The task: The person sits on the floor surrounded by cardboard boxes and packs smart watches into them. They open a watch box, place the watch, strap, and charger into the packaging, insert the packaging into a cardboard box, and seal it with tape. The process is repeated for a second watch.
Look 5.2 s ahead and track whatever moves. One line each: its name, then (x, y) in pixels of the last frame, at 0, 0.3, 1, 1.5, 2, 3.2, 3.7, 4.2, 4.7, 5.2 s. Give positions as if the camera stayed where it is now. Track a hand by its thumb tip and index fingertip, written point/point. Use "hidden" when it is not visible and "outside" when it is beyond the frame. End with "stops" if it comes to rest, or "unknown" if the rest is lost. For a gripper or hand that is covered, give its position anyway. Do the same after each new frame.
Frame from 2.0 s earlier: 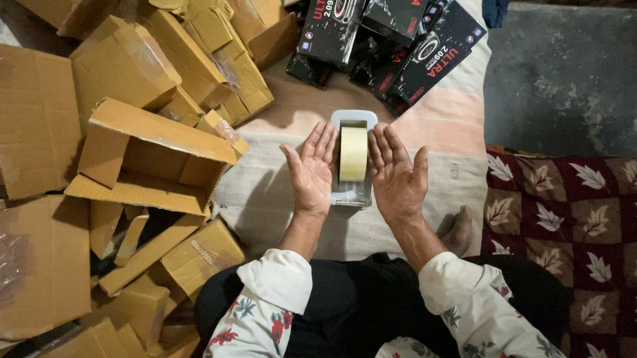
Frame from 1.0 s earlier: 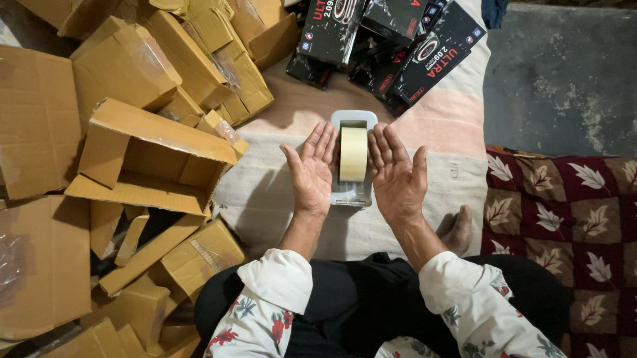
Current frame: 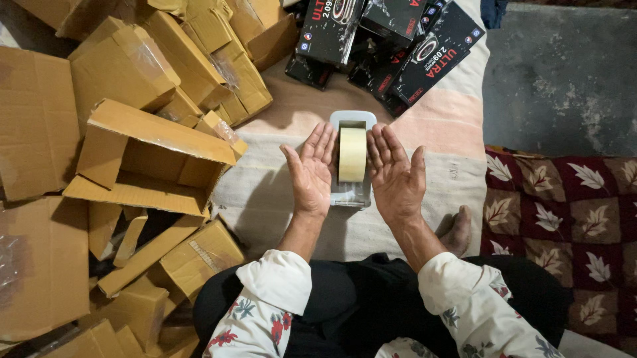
white tape dispenser with tape roll: (351, 159) (351, 159) (350, 159) (350, 142) (325, 115) stops
open brown cardboard box: (153, 162) (153, 162) (153, 162) (153, 162) (153, 162) (287, 140) (285, 139) (285, 132) (253, 159) (253, 150)
black ULTRA watch box lid: (395, 15) (395, 15) (395, 15) (395, 15) (395, 15) (395, 15) (395, 15) outside (397, 50) (294, 163)
left hand: (282, 149)/(322, 123) (281, 149)/(322, 124) (298, 144)/(330, 146) (302, 134)/(333, 126) (293, 143)/(322, 139) (291, 146)/(271, 137) (278, 156)/(247, 149) (264, 139)/(223, 118) (247, 152)/(213, 140) (330, 181)/(335, 150)
right hand: (424, 149)/(384, 127) (424, 148)/(383, 127) (398, 155)/(374, 141) (400, 126)/(364, 116) (425, 122)/(391, 119) (415, 126)/(386, 122) (396, 74)/(409, 75) (390, 21)/outside (455, 109)/(447, 106) (352, 200)/(350, 156)

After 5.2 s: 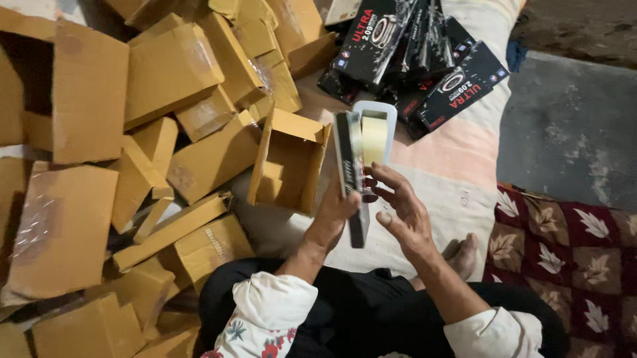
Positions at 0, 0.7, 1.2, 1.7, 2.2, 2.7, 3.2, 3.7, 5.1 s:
black ULTRA watch box lid: (349, 177) (373, 182) (374, 184) (369, 183) (338, 177) (352, 179) (345, 183) (340, 195) (325, 218)
white plastic watch tray: hidden (384, 186) (377, 191) (380, 202) (373, 191) (448, 196) (421, 183) (391, 201) (340, 202)
smart watch body: hidden hidden hidden hidden (361, 150) (380, 156) (400, 164) (422, 171) (419, 169)
white charger with cable: hidden hidden hidden hidden (355, 207) hidden hidden hidden (413, 217)
long orange watch strap: hidden hidden hidden (377, 216) (385, 207) (444, 211) (393, 210) stops
short orange watch strap: hidden hidden hidden (359, 237) (363, 224) (426, 224) hidden hidden (412, 226)
small white paper leaflet: hidden hidden hidden hidden (344, 205) (415, 203) hidden hidden (409, 203)
left hand: (355, 192)/(362, 161) (373, 194)/(370, 179) (371, 192)/(366, 174) (366, 189)/(352, 185) (335, 174)/(330, 179) (325, 169)/(322, 174) (323, 169)/(320, 165) (310, 175)/(304, 188) (313, 181)/(321, 192)
right hand: (374, 215)/(377, 170) (380, 199)/(399, 166) (371, 217)/(382, 168) (397, 210)/(373, 186) (396, 204)/(377, 192) (440, 210)/(440, 202) (400, 215)/(437, 177) (406, 224)/(388, 198) (417, 162)/(413, 160)

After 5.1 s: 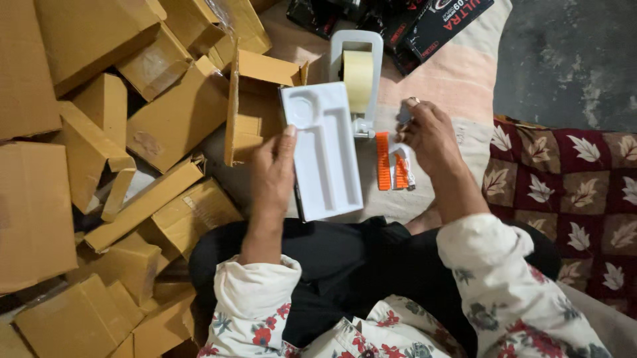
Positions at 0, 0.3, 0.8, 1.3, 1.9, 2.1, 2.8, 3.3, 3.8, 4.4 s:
black ULTRA watch box lid: (296, 164) (248, 150) (257, 171) (258, 170) (263, 168) (263, 172) hidden hidden hidden hidden
white plastic watch tray: (322, 151) (276, 135) (284, 137) (285, 137) (288, 136) (288, 135) (286, 137) (290, 131) (309, 142) (305, 140)
smart watch body: (408, 111) (359, 136) (361, 146) (411, 164) (410, 156) (379, 140) (363, 144) (362, 139) (369, 138) (369, 137)
left hand: (290, 129)/(301, 142) (237, 114)/(250, 137) (248, 116)/(261, 140) (250, 114)/(258, 140) (253, 113)/(267, 131) (254, 112)/(267, 133) (249, 114)/(267, 129) (252, 115)/(268, 124) (267, 126)/(291, 140) (266, 125)/(294, 134)
right hand: (406, 103)/(402, 101) (404, 117)/(351, 123) (420, 121)/(356, 127) (466, 121)/(373, 101) (438, 108)/(384, 148) (426, 108)/(365, 120) (378, 130)/(362, 130) (399, 120)/(367, 114) (380, 127)/(360, 127) (385, 119)/(356, 114)

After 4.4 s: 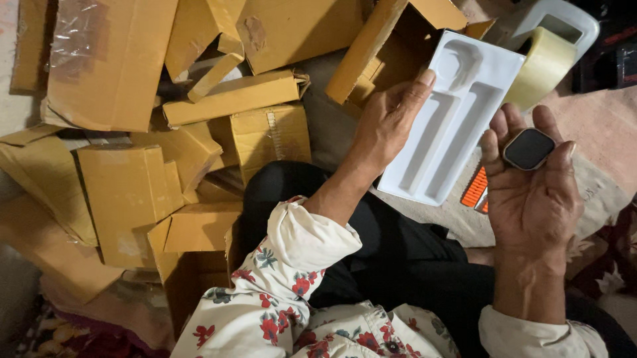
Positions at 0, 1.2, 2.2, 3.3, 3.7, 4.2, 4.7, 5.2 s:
white plastic watch tray: (451, 118) (481, 143) (450, 174) (457, 169) (444, 183) (406, 213) (439, 195) (443, 143)
smart watch body: (529, 149) (533, 141) (482, 126) (456, 117) (454, 113) (452, 102) (450, 91) (448, 81)
left hand: (425, 83)/(433, 106) (466, 124)/(483, 95) (449, 143)/(436, 183) (445, 130)/(451, 153) (434, 137)/(427, 151) (415, 142)/(418, 149) (453, 138)/(448, 146) (437, 115)/(450, 113)
right hand: (580, 140)/(538, 118) (543, 153)/(538, 145) (457, 132)/(470, 121) (466, 142)/(506, 112) (347, 201)/(341, 188) (309, 262)/(306, 257) (304, 257)/(302, 251) (404, 170)/(410, 158)

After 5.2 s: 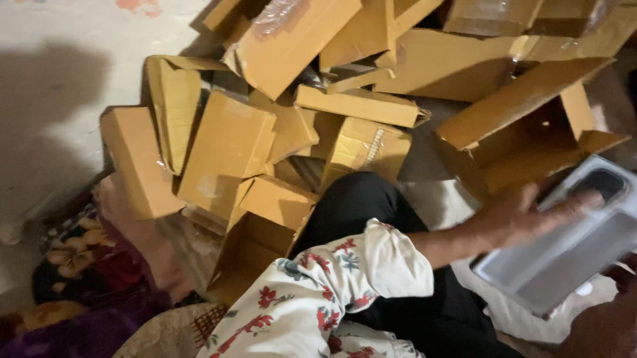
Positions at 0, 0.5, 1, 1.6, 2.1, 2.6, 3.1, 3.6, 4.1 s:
white plastic watch tray: (562, 239) (558, 177) (531, 222) (530, 203) (557, 193) (548, 193) (554, 193) (549, 176) (558, 165)
smart watch body: (600, 187) (556, 121) hidden hidden (564, 137) (560, 138) (571, 138) (554, 119) (542, 118)
white charger with cable: (605, 309) (605, 309) hidden hidden hidden (573, 245) (532, 205) (520, 196) (525, 186)
left hand: (581, 214)/(576, 213) (551, 138)/(550, 128) (550, 151)/(535, 160) (550, 145)/(535, 159) (543, 139)/(549, 151) (529, 126)/(529, 148) (529, 120)/(530, 160) (512, 114)/(513, 155) (513, 115)/(525, 120)
right hand: (536, 249)/(538, 240) (597, 274)/(609, 278) (529, 145)/(545, 148) (530, 135)/(555, 134) (577, 276)/(596, 281) (608, 236)/(610, 217) (553, 189)/(570, 183) (613, 242)/(627, 240) (514, 198)/(533, 204)

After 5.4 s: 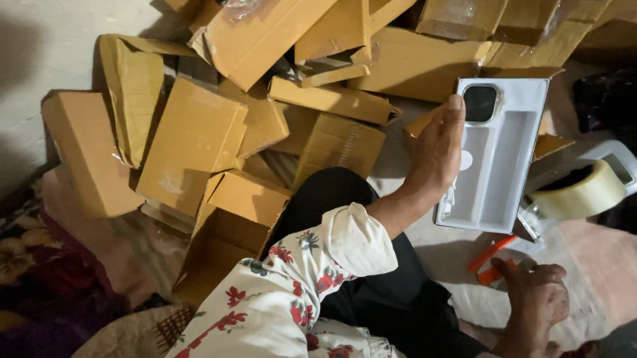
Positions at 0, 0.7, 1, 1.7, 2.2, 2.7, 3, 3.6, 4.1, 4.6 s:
white plastic watch tray: (491, 155) (495, 164) (523, 199) (526, 205) (537, 203) (561, 230) (555, 227) (551, 223) (563, 231) (554, 224)
smart watch body: (481, 103) (492, 113) (533, 147) (541, 162) (554, 159) (584, 185) (579, 184) (571, 178) (582, 187) (571, 178)
white charger with cable: (456, 177) (461, 186) (483, 210) (490, 222) (496, 220) (515, 231) (509, 231) (507, 228) (518, 235) (511, 232)
long orange watch strap: (492, 253) (492, 253) (492, 253) (492, 253) (526, 244) (610, 286) (599, 276) (567, 258) (541, 242) (551, 239)
short orange watch strap: (495, 273) (532, 255) (577, 233) (585, 267) (598, 251) stops
left hand: (457, 108)/(470, 129) (467, 111)/(474, 107) (505, 137)/(524, 148) (523, 161)/(525, 172) (540, 160)/(533, 144) (571, 177)/(560, 192) (568, 177)/(559, 186) (560, 171)/(546, 188) (567, 177)/(550, 197) (559, 173)/(556, 184)
right hand: (498, 265)/(546, 281) (571, 256)/(561, 248) (630, 260)/(628, 246) (597, 295)/(608, 289) (515, 256)/(524, 257) (629, 293)/(619, 268) (636, 293)/(594, 256) (581, 269)/(584, 268) (546, 251)/(561, 257) (546, 255)/(574, 268)

